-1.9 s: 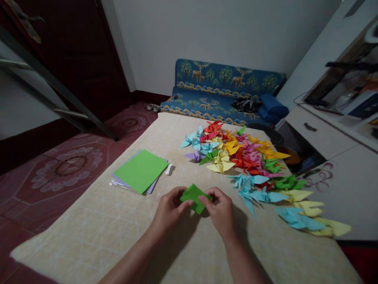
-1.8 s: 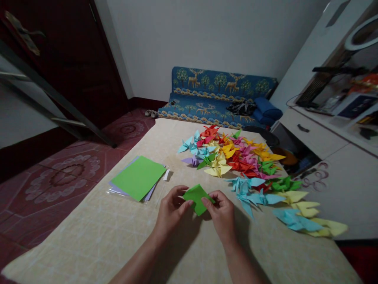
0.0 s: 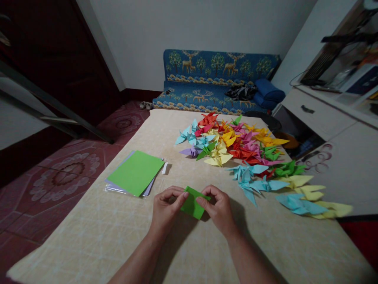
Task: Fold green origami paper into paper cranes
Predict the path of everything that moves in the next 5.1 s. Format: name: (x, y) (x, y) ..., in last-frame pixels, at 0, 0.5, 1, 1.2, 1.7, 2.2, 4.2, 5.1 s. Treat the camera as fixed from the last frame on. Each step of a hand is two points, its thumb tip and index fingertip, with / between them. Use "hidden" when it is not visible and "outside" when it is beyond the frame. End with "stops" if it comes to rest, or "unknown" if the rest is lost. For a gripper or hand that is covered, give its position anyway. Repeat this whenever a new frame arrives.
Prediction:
folded green origami paper: (195, 203) (195, 206) (196, 217) (196, 212) (192, 193) (197, 193) (204, 198) (193, 191)
left hand: (188, 194)/(187, 199) (187, 194)/(182, 198) (200, 224)/(196, 236) (199, 218)/(193, 233) (195, 198)/(194, 211) (202, 204)/(197, 221) (196, 205)/(185, 222) (188, 195)/(192, 204)
right hand: (198, 198)/(203, 201) (199, 198)/(203, 201) (199, 206)/(206, 209) (201, 199)/(204, 200) (189, 200)/(192, 208) (203, 190)/(202, 207) (219, 184)/(212, 192) (194, 200)/(194, 194)

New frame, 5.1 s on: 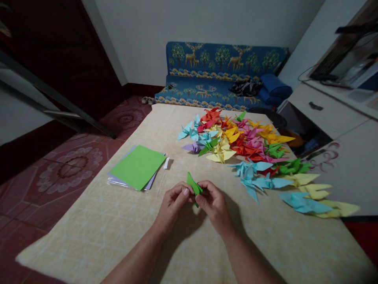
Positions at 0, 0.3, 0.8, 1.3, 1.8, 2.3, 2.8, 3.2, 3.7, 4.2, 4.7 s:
left hand: (189, 190)/(193, 199) (195, 195)/(189, 200) (185, 186)/(177, 185) (180, 190)/(186, 180) (196, 200)/(198, 194) (201, 203)/(201, 193) (194, 194)/(195, 196) (196, 195)/(195, 198) (194, 195)/(194, 198) (194, 195)/(194, 197) (192, 197)/(197, 193)
right hand: (195, 195)/(196, 190) (200, 191)/(197, 191) (206, 186)/(211, 181) (214, 194)/(202, 184) (215, 190)/(204, 192) (208, 197)/(199, 193) (208, 185)/(206, 187) (206, 180)/(204, 178) (203, 179)/(202, 174) (204, 178)/(203, 175) (204, 178)/(204, 179)

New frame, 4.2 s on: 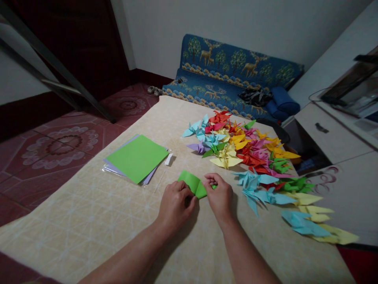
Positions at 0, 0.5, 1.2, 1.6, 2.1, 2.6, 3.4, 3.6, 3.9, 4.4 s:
folded green origami paper: (196, 185) (195, 185) (194, 185) (194, 187) (193, 187) (198, 185) (201, 214) (202, 214) (205, 219) (210, 208)
left hand: (194, 197)/(193, 200) (192, 200)/(197, 196) (196, 200)/(197, 204) (192, 212)/(196, 205) (190, 212)/(195, 209) (184, 200)/(186, 204) (197, 200)/(196, 197) (197, 200)/(199, 199) (204, 200)/(202, 203) (197, 201)/(194, 203)
right hand: (206, 182)/(205, 178) (206, 182)/(205, 182) (207, 183)/(208, 183) (218, 186)/(218, 187) (216, 190)/(215, 187) (215, 199)/(216, 204) (225, 217)/(215, 202) (223, 223)/(206, 213) (222, 222)/(213, 215) (219, 210)/(220, 205)

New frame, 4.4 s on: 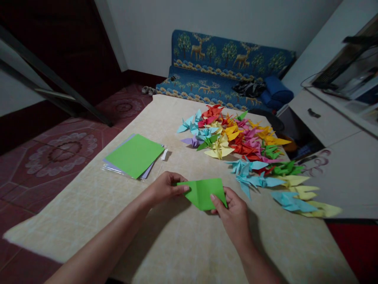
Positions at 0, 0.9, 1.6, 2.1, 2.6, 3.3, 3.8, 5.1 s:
folded green origami paper: (204, 194) (199, 195) (196, 198) (194, 194) (193, 194) (193, 192) (194, 192) (198, 193)
left hand: (191, 188)/(190, 191) (198, 208)/(195, 200) (186, 211)/(191, 212) (186, 210)/(191, 211) (186, 208)/(189, 211) (189, 207)/(193, 205) (190, 205)/(193, 205) (194, 207)/(199, 202)
right hand: (212, 195)/(213, 191) (218, 205)/(211, 205) (209, 207)/(209, 209) (207, 200)/(207, 205) (204, 193)/(205, 197) (205, 192)/(205, 196) (205, 192)/(205, 195) (214, 198)/(216, 200)

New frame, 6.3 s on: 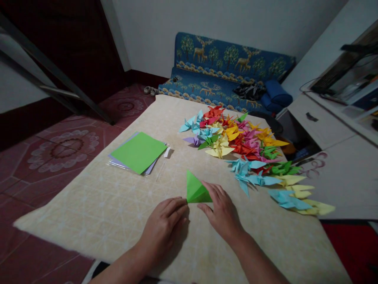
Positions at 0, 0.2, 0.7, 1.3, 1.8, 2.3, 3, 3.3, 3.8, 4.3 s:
folded green origami paper: (196, 190) (198, 189) (206, 183) (212, 198) (211, 202) (206, 207) (204, 175) (199, 178) (201, 187) (202, 186)
left hand: (183, 217)/(191, 208) (183, 204)/(185, 196) (202, 177)/(196, 181) (206, 189)/(199, 196) (205, 190)/(196, 198) (203, 192)/(194, 200) (197, 174)/(194, 180) (194, 171)/(188, 183) (202, 179)/(194, 189) (208, 187)/(203, 194)
right hand: (203, 201)/(202, 182) (206, 197)/(206, 181) (202, 182)/(204, 176) (209, 182)/(212, 185) (223, 179)/(221, 169) (211, 186)/(214, 193) (211, 181)/(209, 195) (217, 187)/(214, 182) (222, 187)/(223, 167) (210, 183)/(211, 187)

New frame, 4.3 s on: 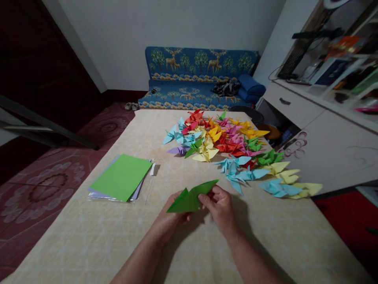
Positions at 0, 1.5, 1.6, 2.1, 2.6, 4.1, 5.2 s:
folded green origami paper: (191, 199) (197, 193) (196, 192) (197, 192) (198, 200) (191, 194) (191, 200)
left hand: (197, 199)/(195, 207) (195, 204)/(188, 186) (193, 201)/(190, 192) (195, 196)/(196, 199) (189, 192)/(194, 196) (193, 196)/(193, 203) (182, 204)/(185, 197)
right hand: (198, 194)/(201, 197) (209, 185)/(208, 183) (207, 186)/(207, 184) (203, 185)/(203, 190) (203, 186)/(201, 193) (199, 189)/(198, 197) (200, 197)/(192, 192)

